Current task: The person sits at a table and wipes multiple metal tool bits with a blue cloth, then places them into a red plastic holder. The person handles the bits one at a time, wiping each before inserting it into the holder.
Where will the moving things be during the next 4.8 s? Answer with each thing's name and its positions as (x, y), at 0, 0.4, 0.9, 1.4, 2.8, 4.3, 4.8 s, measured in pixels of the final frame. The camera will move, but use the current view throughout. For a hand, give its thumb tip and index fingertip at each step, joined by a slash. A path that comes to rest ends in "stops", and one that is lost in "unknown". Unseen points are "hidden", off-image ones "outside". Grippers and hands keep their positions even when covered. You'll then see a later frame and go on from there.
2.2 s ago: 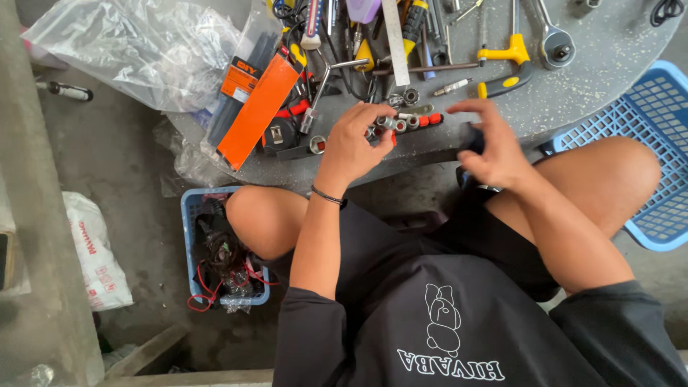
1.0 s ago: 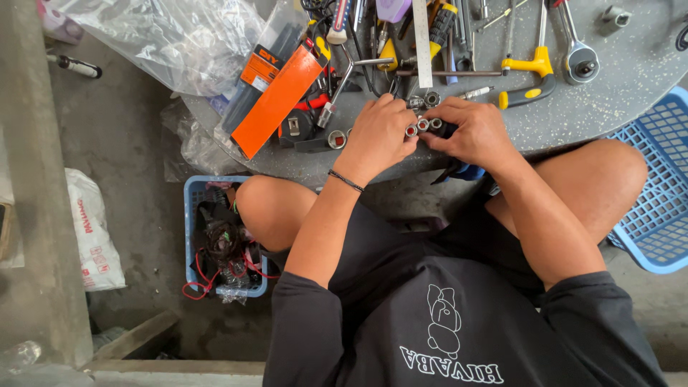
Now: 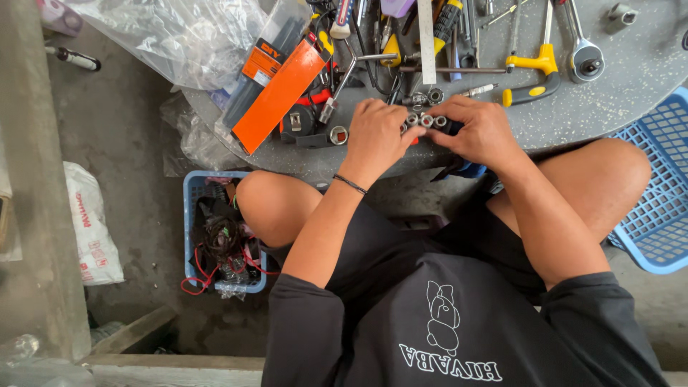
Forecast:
black socket rail with red clips: (382, 130) (382, 135) (384, 130) (386, 132) (394, 131) stops
blue cloth: (464, 168) (465, 169) (473, 170) (470, 166) (485, 164) stops
left hand: (422, 133)/(404, 124) (419, 136)/(419, 122) (405, 143)/(399, 98) (415, 137)/(402, 119) (450, 135)/(440, 116) (351, 138)/(346, 125) (366, 140)/(364, 125)
right hand: (430, 132)/(431, 115) (430, 135)/(431, 116) (435, 137)/(436, 105) (441, 134)/(442, 112) (465, 135)/(463, 106) (467, 119)/(466, 108) (468, 123)/(468, 110)

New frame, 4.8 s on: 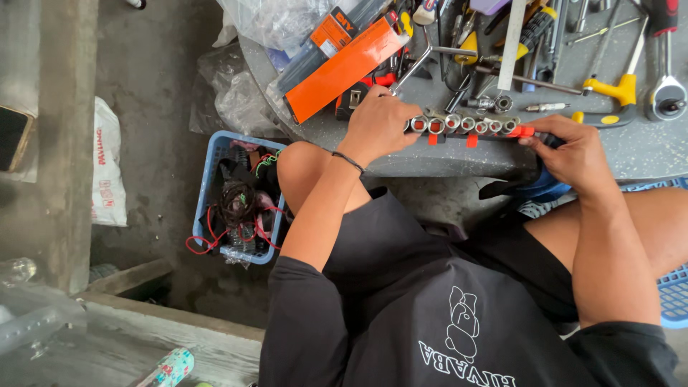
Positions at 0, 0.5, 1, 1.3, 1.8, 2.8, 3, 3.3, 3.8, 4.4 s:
black socket rail with red clips: (451, 129) (450, 128) (448, 128) (448, 129) (442, 128) (439, 129) (439, 131) (438, 131) (430, 132) (428, 142)
small chrome socket: (482, 127) (482, 127) (482, 127) (482, 127) (482, 127) (474, 126) (472, 127) (468, 140) stops
left hand: (416, 136)/(418, 120) (420, 138)/(419, 113) (440, 137)/(432, 122) (448, 150)/(446, 107) (444, 131)/(441, 121) (465, 136)/(470, 122) (469, 142)/(465, 131) (488, 147)/(489, 113) (481, 142)/(479, 122) (461, 156)/(465, 118)
right hand: (523, 139)/(526, 127) (523, 138)/(525, 125) (522, 137)/(526, 122) (520, 139)/(523, 126) (518, 139)/(521, 124) (519, 139)/(520, 124) (519, 142)/(519, 126) (519, 142)/(519, 126) (509, 143)/(510, 127) (535, 137)/(537, 128)

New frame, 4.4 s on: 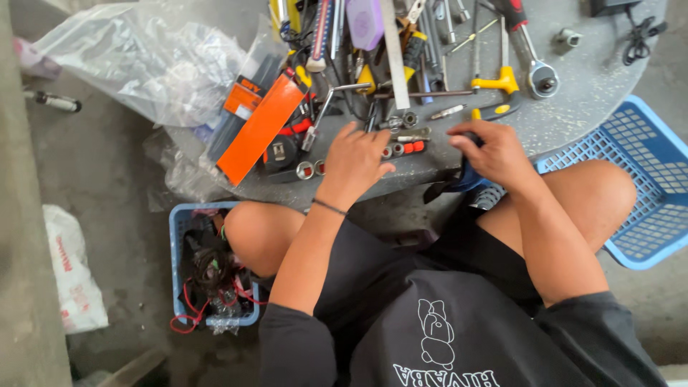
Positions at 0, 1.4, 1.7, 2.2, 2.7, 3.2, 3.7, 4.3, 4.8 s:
blue cloth: (464, 175) (593, 159) (557, 159) (498, 194) (486, 207) (481, 217) (481, 222) (477, 215) (436, 192)
large chrome socket: (568, 39) (601, 125) (538, 161) (475, 199) (448, 199) (463, 203) (462, 203) (437, 228) hidden
left hand: (393, 171)/(386, 136) (558, 132)/(578, 120) (511, 168)/(521, 148) (469, 197)/(469, 188) (449, 205)/(446, 188) (451, 201)/(460, 195) (444, 195)/(460, 203) (446, 230)/(435, 216) (335, 187)/(338, 181)
right hand: (454, 140)/(454, 131) (635, 150)/(639, 127) (594, 161)/(592, 137) (536, 183)/(506, 163) (494, 176)/(480, 172) (479, 196)/(471, 186) (473, 206)/(466, 189) (471, 204)/(468, 190) (422, 177)/(419, 154)

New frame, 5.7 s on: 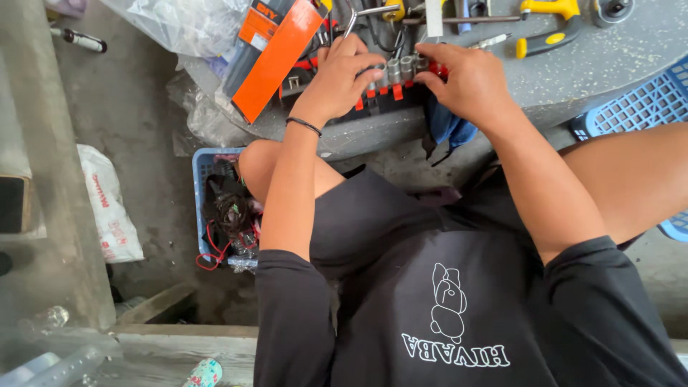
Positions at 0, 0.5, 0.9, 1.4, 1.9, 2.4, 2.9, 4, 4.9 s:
black socket rail with red clips: (371, 95) (373, 116) (389, 123) (386, 135) (385, 133) (382, 131) (383, 132) (384, 130) (377, 134)
blue cloth: (448, 127) (448, 131) (474, 125) (474, 125) (474, 125) (474, 125) (474, 125) hidden hidden
left hand: (377, 76)/(380, 66) (384, 112)/(367, 73) (355, 158)/(340, 106) (350, 165)/(337, 108) (349, 162)/(337, 105) (351, 162)/(335, 99) (344, 168)/(319, 105) (382, 155)/(375, 91) (373, 116)/(375, 107)
right hand: (420, 78)/(420, 46) (418, 89)/(419, 63) (451, 99)/(447, 70) (450, 75)/(453, 67) (399, 83)/(412, 71) (456, 82)/(464, 80) (464, 81)/(473, 75) (449, 136)/(443, 89) (441, 137)/(431, 89)

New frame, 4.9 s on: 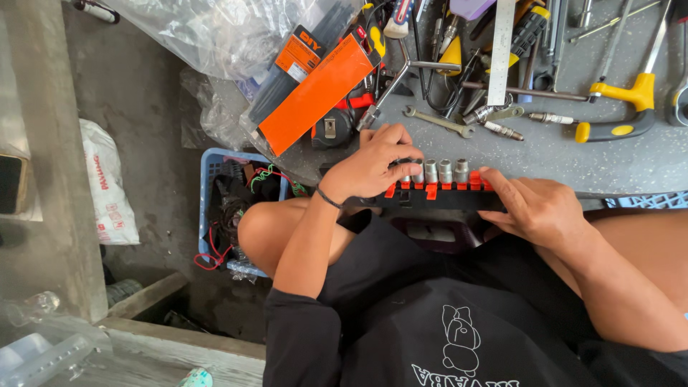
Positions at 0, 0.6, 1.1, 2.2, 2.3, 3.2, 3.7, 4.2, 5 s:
black socket rail with red clips: (417, 192) (415, 193) (411, 198) (412, 199) (412, 199) (410, 194) (414, 193) (415, 188) (417, 174)
large chrome socket: (409, 162) (402, 161) (416, 167) hidden hidden (399, 162) (406, 151) (398, 166) (393, 185)
small chrome socket: (431, 172) (431, 172) (423, 179) (391, 163) hidden hidden hidden hidden hidden
left hand: (416, 175)/(418, 164) (419, 167)/(418, 163) (432, 183)/(426, 172) (398, 141)/(403, 155) (404, 137)/(397, 154) (413, 174)/(411, 174) (395, 151)/(413, 141) (386, 168)/(404, 160) (385, 185)/(404, 179)
right hand: (485, 210)/(487, 166) (483, 206)/(485, 164) (478, 206)/(478, 168) (479, 210)/(475, 171) (478, 210)/(474, 169) (480, 205)/(476, 164) (481, 201)/(477, 162) (483, 196)/(479, 159) (488, 179)/(489, 143)

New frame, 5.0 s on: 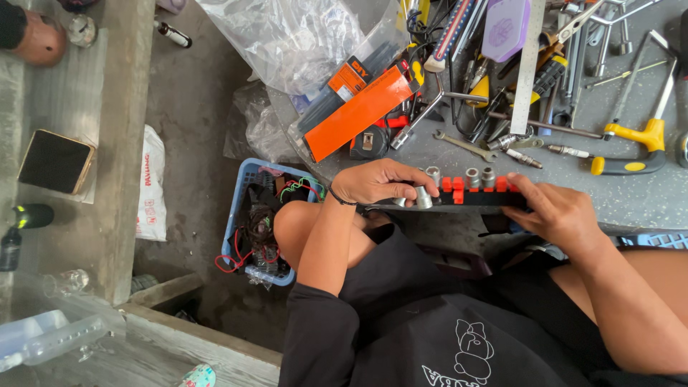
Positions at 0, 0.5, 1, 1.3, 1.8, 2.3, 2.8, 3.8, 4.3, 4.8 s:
black socket rail with red clips: (443, 195) (457, 182) (456, 179) (460, 173) (452, 173) (450, 174) (450, 178) (453, 172) (453, 168) (449, 168)
large chrome socket: (423, 198) (429, 200) (436, 186) (449, 166) (475, 171) (471, 173) (464, 168) (472, 167) (473, 161) (474, 154)
left hand: (415, 197)/(433, 193) (420, 203)/(439, 198) (427, 187)/(446, 181) (440, 169)/(455, 155) (478, 182)/(483, 167) (466, 184)/(467, 177) (467, 186)/(452, 171) (469, 179)/(452, 172) (473, 184)/(456, 171) (461, 154)/(486, 139)
right hand: (510, 207)/(514, 171) (521, 188)/(533, 163) (514, 195)/(532, 165) (516, 192)/(541, 170) (516, 193)/(536, 173) (514, 193)/(534, 174) (517, 195)/(530, 176) (519, 191)/(525, 181) (518, 189)/(526, 182) (512, 189)/(523, 181)

